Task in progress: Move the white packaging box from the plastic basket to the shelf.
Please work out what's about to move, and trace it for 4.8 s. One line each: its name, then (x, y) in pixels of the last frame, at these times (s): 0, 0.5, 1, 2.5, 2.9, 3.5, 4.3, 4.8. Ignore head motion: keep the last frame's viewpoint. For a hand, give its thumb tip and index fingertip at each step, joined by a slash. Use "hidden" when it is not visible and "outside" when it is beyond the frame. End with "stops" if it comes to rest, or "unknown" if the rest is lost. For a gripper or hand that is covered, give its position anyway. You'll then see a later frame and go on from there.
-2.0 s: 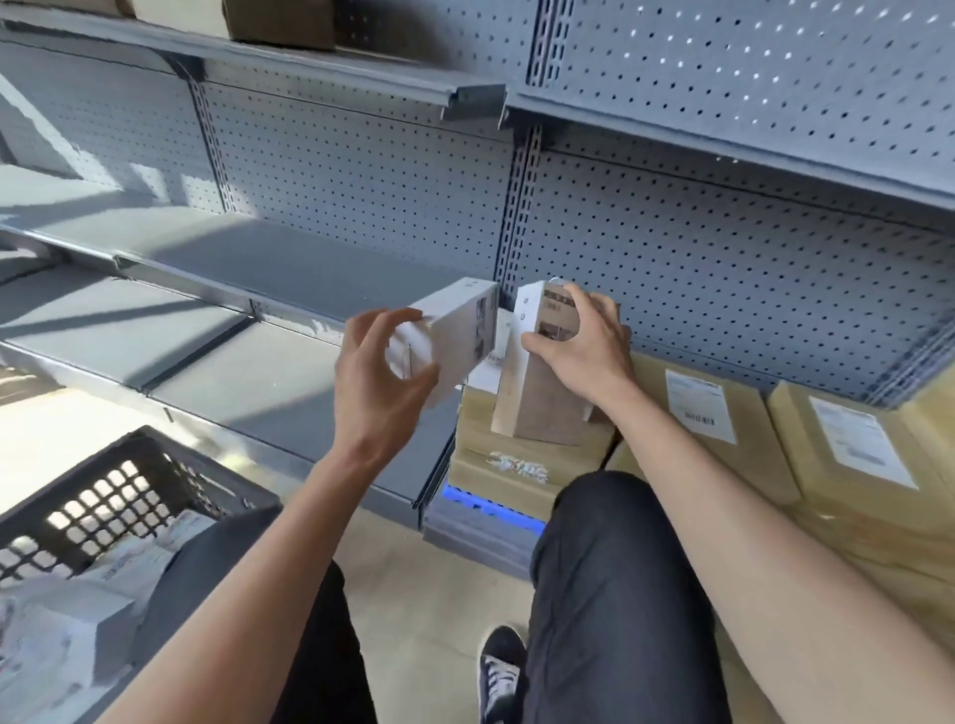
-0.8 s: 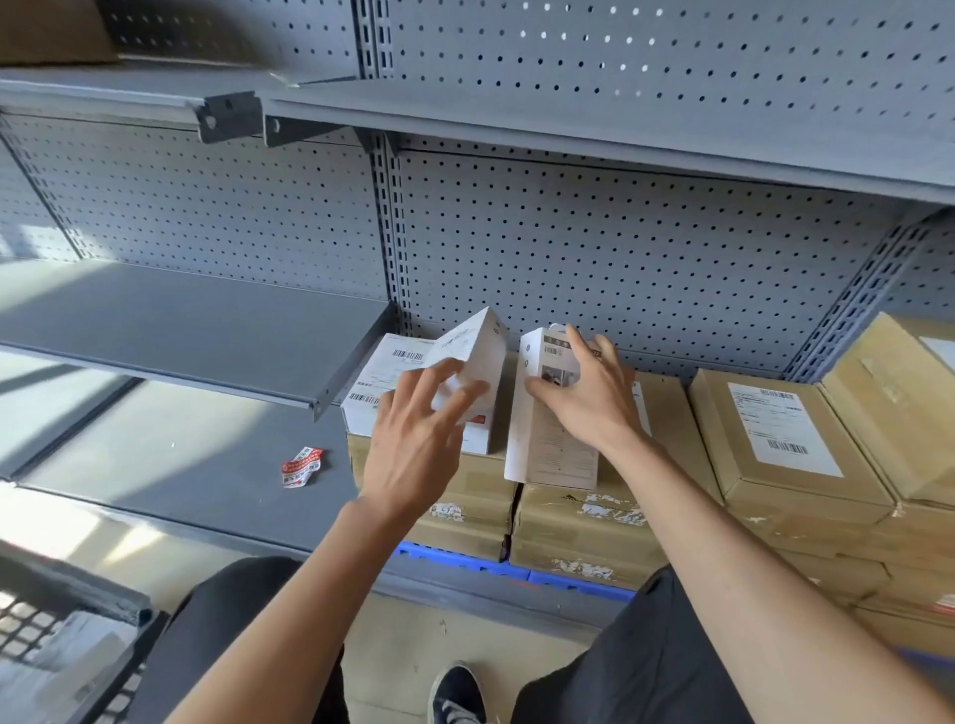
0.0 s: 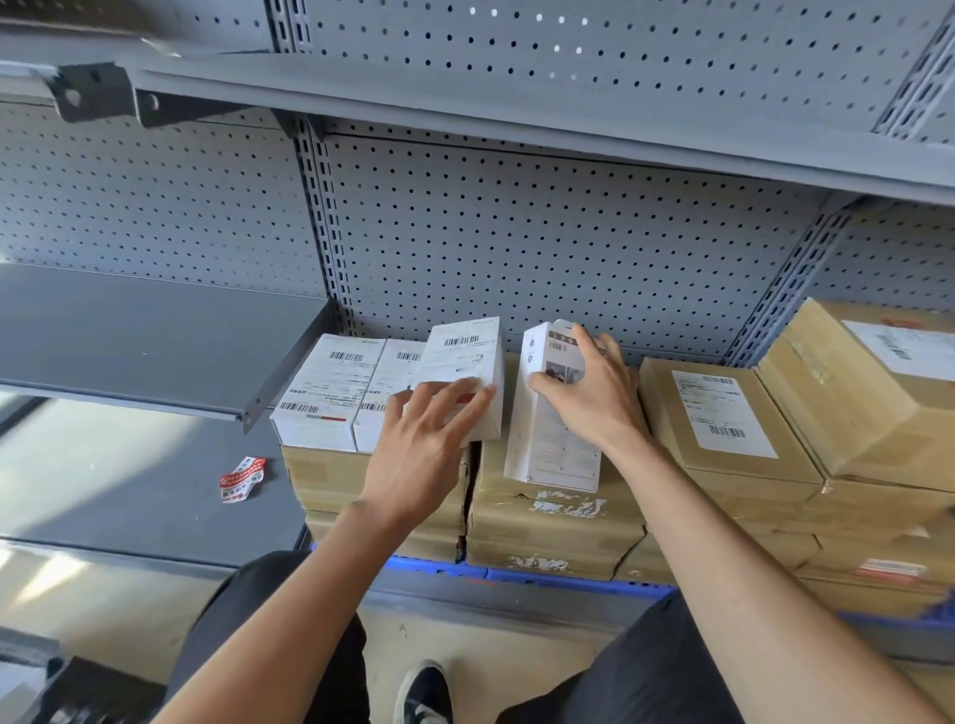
white box with hang tab: (460, 373) (479, 390) (478, 406) (477, 396) stops
white labeled box: (554, 408) (578, 418) (578, 422) (561, 415) (561, 384) (566, 366) (569, 398) (552, 418)
left hand: (442, 452)/(483, 389) (456, 467)/(505, 416) (461, 481)/(504, 438) (521, 421)/(520, 394) (547, 388)/(567, 392) (598, 427)/(554, 368) (567, 456)/(568, 401) (545, 456)/(536, 404)
right hand: (537, 375)/(578, 319) (562, 387)/(603, 331) (558, 387)/(601, 338) (551, 378)/(572, 341) (581, 345)/(589, 325) (571, 384)/(609, 343) (603, 404)/(600, 375) (574, 424)/(573, 394)

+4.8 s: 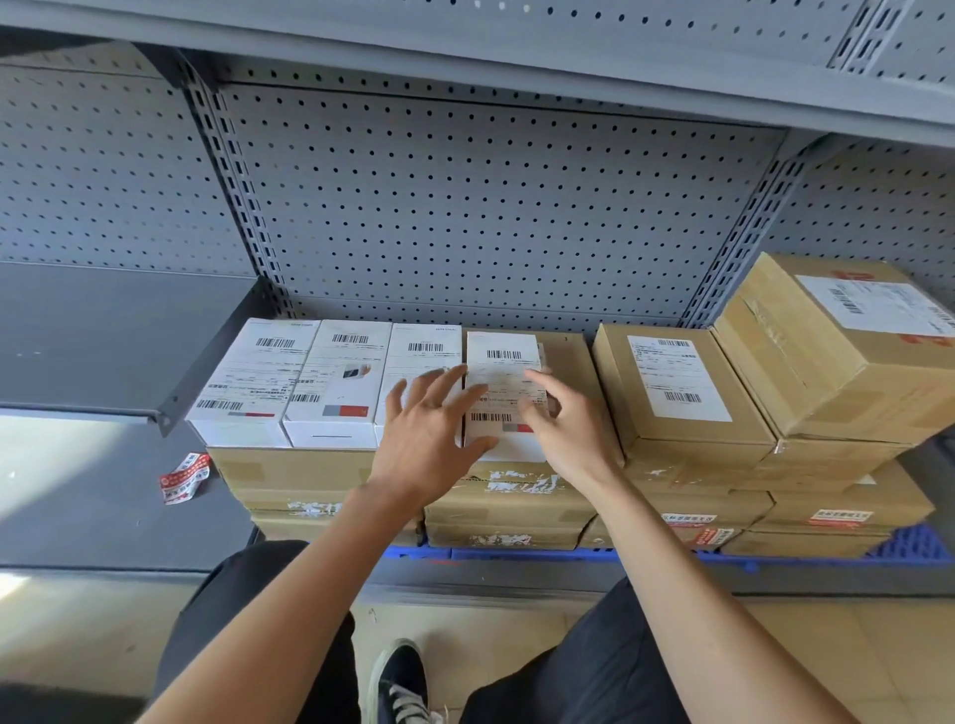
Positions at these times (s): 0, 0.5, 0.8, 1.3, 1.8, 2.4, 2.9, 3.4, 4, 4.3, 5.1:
left hand: (493, 437)/(482, 383) (473, 440)/(469, 396) (472, 440)/(468, 391) (469, 443)/(466, 398) (462, 426)/(455, 386) (174, 523)/(172, 486) outside outside outside outside outside
right hand: (523, 401)/(522, 369) (520, 400)/(508, 378) (519, 399)/(507, 377) (519, 400)/(509, 379) (510, 404)/(498, 379) (240, 475)/(221, 454) outside outside outside outside outside

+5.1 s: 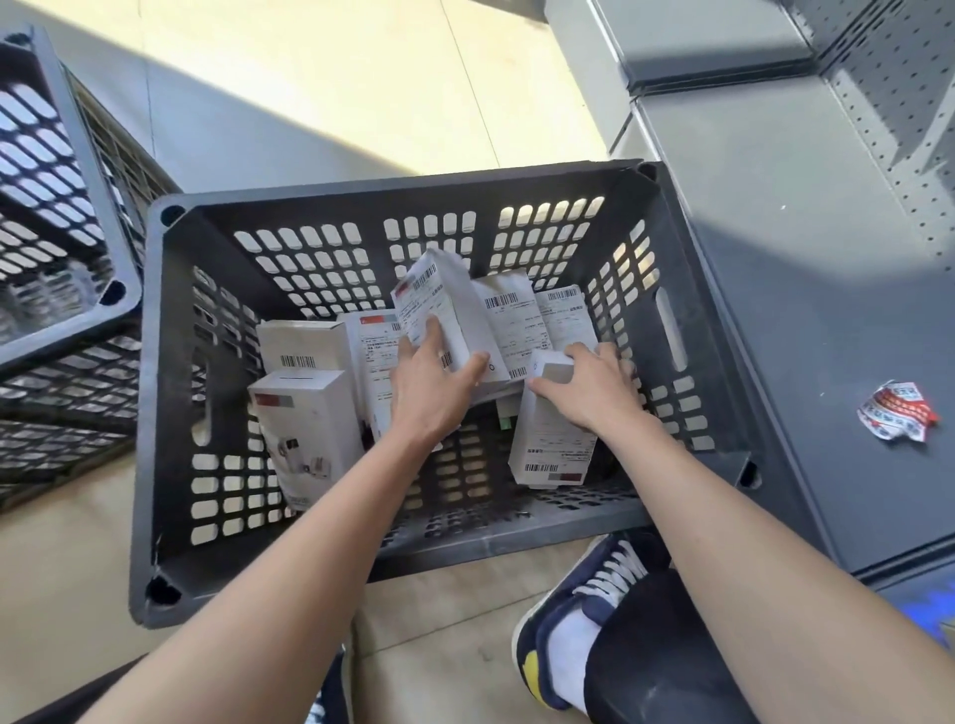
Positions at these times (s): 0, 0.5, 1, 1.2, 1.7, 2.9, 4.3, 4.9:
white labeled box: (446, 321) (451, 323) (432, 314) (403, 327) (393, 340) (405, 341) hidden hidden
white labeled box: (554, 422) (550, 430) (534, 396) (535, 399) (542, 387) (531, 329) hidden hidden
left hand: (486, 347)/(433, 313) (496, 362)/(441, 305) (475, 374)/(431, 300) (448, 381)/(406, 313) (438, 386)/(403, 335) (448, 388)/(414, 336) unknown
right hand: (526, 380)/(566, 350) (515, 404)/(539, 357) (546, 343)/(574, 326) (578, 330)/(599, 341) (626, 328)/(619, 364) (508, 397)/(519, 320) unknown

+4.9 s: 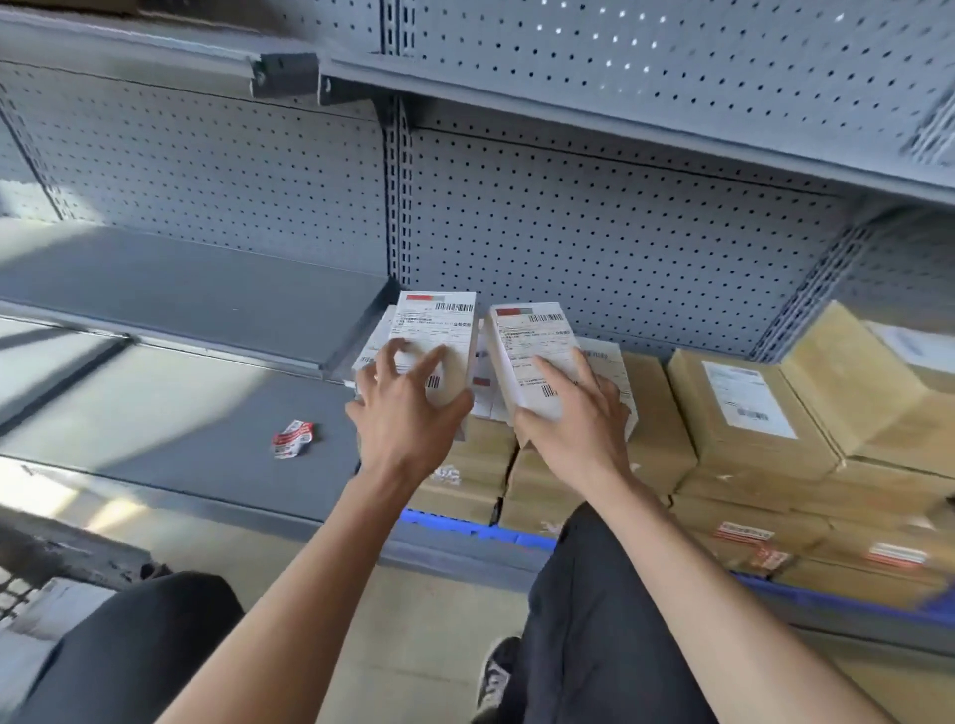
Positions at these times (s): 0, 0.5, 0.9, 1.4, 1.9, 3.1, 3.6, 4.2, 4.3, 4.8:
white labeled box: (433, 349) (582, 350) (612, 358) (612, 359) (615, 360) (649, 368) (788, 378) (792, 389) stops
white labeled box: (534, 363) (675, 383) (689, 390) (665, 388) (663, 392) (672, 392) stops
left hand: (468, 388)/(449, 350) (596, 393)/(581, 356) (618, 399)/(606, 373) (618, 399)/(603, 378) (619, 402)/(604, 377) (606, 394)/(599, 369) (736, 423)/(736, 389) (734, 432)/(745, 402) (735, 434)/(747, 403) (733, 448)/(751, 408)
right hand: (523, 408)/(537, 357) (657, 413)/(678, 371) (671, 412)/(689, 378) (642, 399)/(657, 377) (642, 404)/(655, 382) (602, 418)/(616, 372) (751, 436)/(756, 387) (754, 454)/(788, 378) (746, 455)/(797, 377) (752, 459)/(783, 397)

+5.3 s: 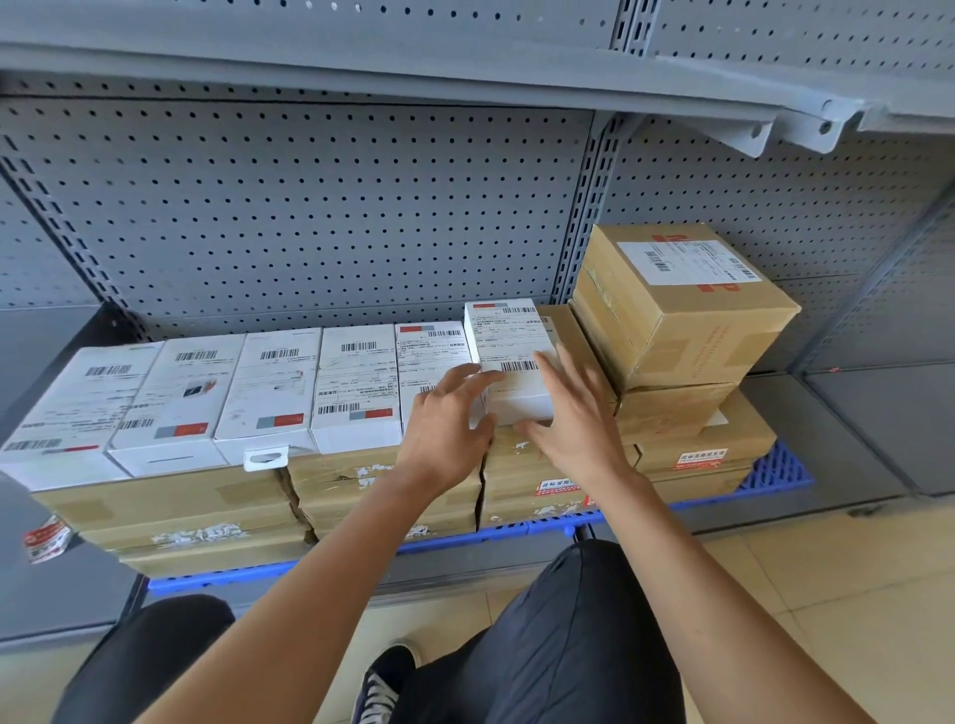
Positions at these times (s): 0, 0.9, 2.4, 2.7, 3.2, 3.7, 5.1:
left hand: (487, 417)/(501, 371) (145, 534)/(151, 495) outside outside outside outside outside
right hand: (524, 424)/(540, 353) (224, 503)/(204, 463) outside outside outside outside outside

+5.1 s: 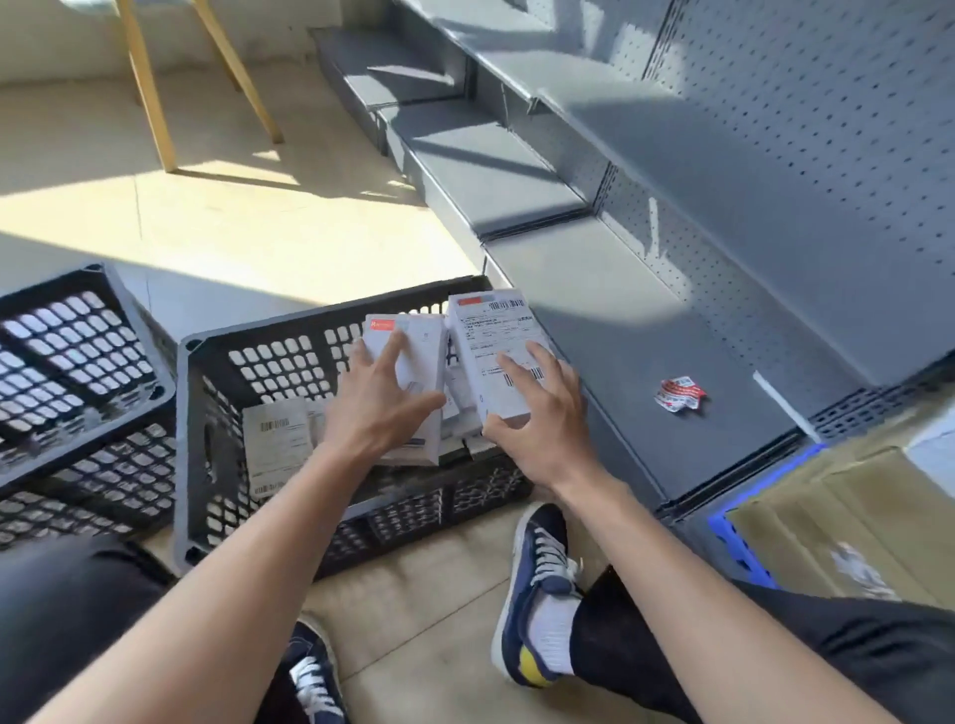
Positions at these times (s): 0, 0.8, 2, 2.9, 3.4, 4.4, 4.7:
white box with product picture: (404, 385) (919, 348) outside outside outside outside outside
white labeled box: (501, 352) outside outside hidden hidden hidden hidden
left hand: (445, 397)/(409, 336) (934, 379)/(892, 241) outside unknown
right hand: (487, 416)/(502, 355) outside outside unknown

